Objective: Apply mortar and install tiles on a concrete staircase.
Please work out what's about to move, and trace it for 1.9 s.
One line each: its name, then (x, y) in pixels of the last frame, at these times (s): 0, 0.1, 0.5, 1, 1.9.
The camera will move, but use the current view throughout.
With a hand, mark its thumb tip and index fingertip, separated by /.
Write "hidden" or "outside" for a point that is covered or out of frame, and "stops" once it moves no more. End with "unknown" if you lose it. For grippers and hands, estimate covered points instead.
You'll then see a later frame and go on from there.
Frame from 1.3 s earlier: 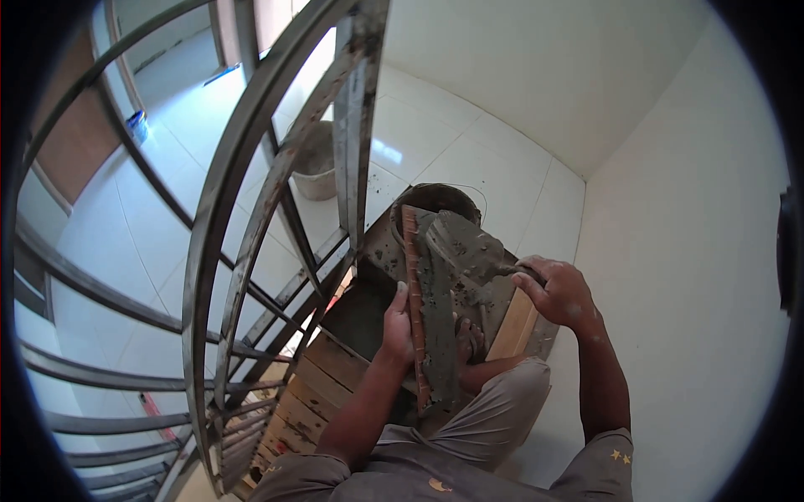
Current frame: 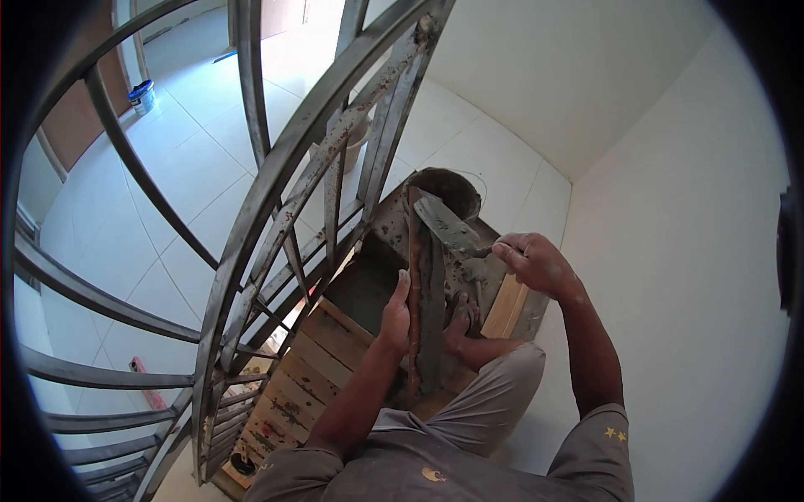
long mortar-coated tile: (426, 299) (420, 299) (399, 287) (390, 304) (386, 313)
metal mortar trowel: (465, 237) (456, 259) (452, 357) (440, 324) (430, 325)
left hand: (397, 274)/(432, 273) (394, 272)/(429, 270) (365, 268)/(400, 256) (359, 279)/(385, 265) (346, 284)/(377, 266)
right hand: (500, 250)/(500, 251) (492, 271)/(494, 270) (489, 367)/(495, 366) (481, 350)/(484, 343) (465, 326)/(470, 326)

